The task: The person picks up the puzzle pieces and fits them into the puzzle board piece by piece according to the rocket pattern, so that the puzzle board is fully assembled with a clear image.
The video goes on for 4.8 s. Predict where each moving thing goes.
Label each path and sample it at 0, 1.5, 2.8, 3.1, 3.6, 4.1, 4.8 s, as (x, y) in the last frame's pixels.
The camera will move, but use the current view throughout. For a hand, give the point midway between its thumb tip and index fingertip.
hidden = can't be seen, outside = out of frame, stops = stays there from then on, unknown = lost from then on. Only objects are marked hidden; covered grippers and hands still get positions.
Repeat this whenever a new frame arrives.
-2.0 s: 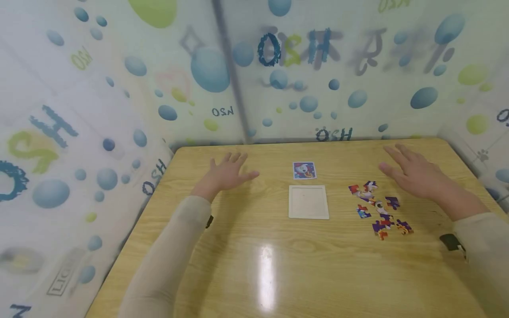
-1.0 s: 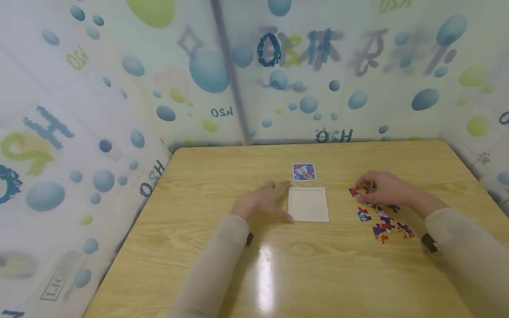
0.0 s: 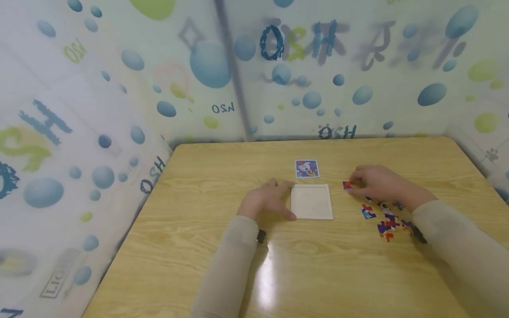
red corner puzzle piece: (348, 185) (300, 188) stops
right hand: (345, 190) (300, 192) (343, 160) (367, 169) (370, 182) stops

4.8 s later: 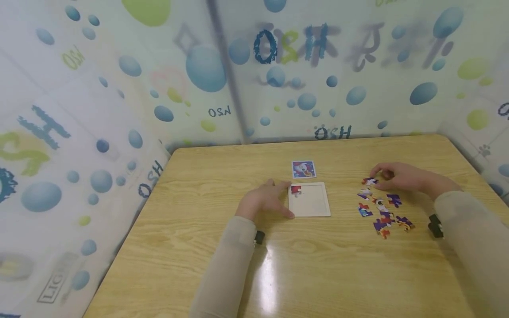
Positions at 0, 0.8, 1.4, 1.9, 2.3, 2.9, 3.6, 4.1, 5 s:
white, red and purple edge puzzle piece: (370, 181) (370, 183) (371, 183) (345, 168) (312, 176) (306, 187) stops
right hand: (368, 182) (370, 183) (370, 183) (343, 170) (311, 178) (304, 189) (305, 191) (301, 190) (301, 192)

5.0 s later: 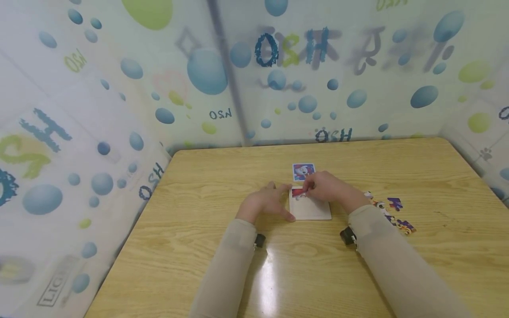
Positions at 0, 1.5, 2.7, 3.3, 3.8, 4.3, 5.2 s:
right hand: (302, 194) (388, 194) (392, 203) (393, 203) (394, 204) (394, 204) (395, 199)

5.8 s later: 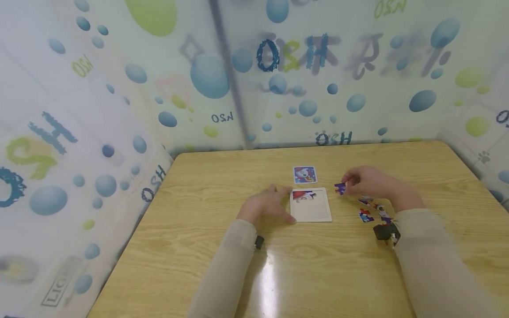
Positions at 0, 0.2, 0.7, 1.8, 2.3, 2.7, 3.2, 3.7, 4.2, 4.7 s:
dark purple corner puzzle piece: (340, 188) (326, 190) (318, 195) stops
right hand: (339, 188) (325, 190) (317, 194) (314, 194) (314, 194) (313, 194) (314, 195) (314, 195) (338, 179) (364, 183)

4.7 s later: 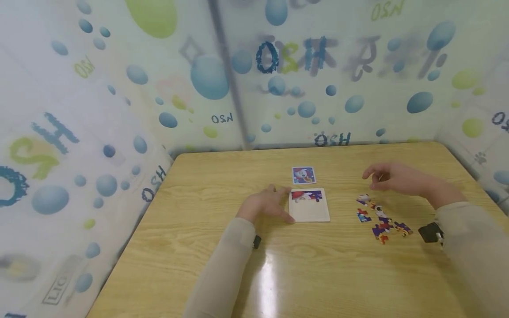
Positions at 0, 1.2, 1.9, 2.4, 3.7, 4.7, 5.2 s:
white and lavender edge puzzle piece: (363, 200) (363, 199) (359, 196) (359, 196) (360, 196) (325, 185) (299, 199)
right hand: (361, 183) (358, 196) (354, 194) (355, 197) (356, 197) (322, 187) (297, 200)

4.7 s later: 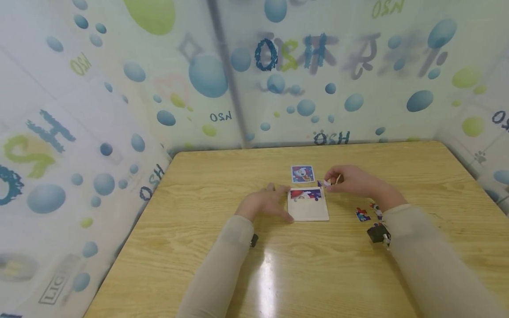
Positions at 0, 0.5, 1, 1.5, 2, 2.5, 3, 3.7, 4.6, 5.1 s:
white and lavender edge puzzle piece: (324, 184) (298, 198) (296, 201) stops
white rocket-window puzzle piece: (377, 209) (377, 209) (377, 209) (377, 209) (377, 209) (377, 209) (377, 209) (377, 209) (365, 201) (365, 200)
right hand: (321, 186) (296, 200) (294, 203) (294, 204) (294, 205) (298, 191) (328, 184) (358, 200) (367, 201) (363, 198)

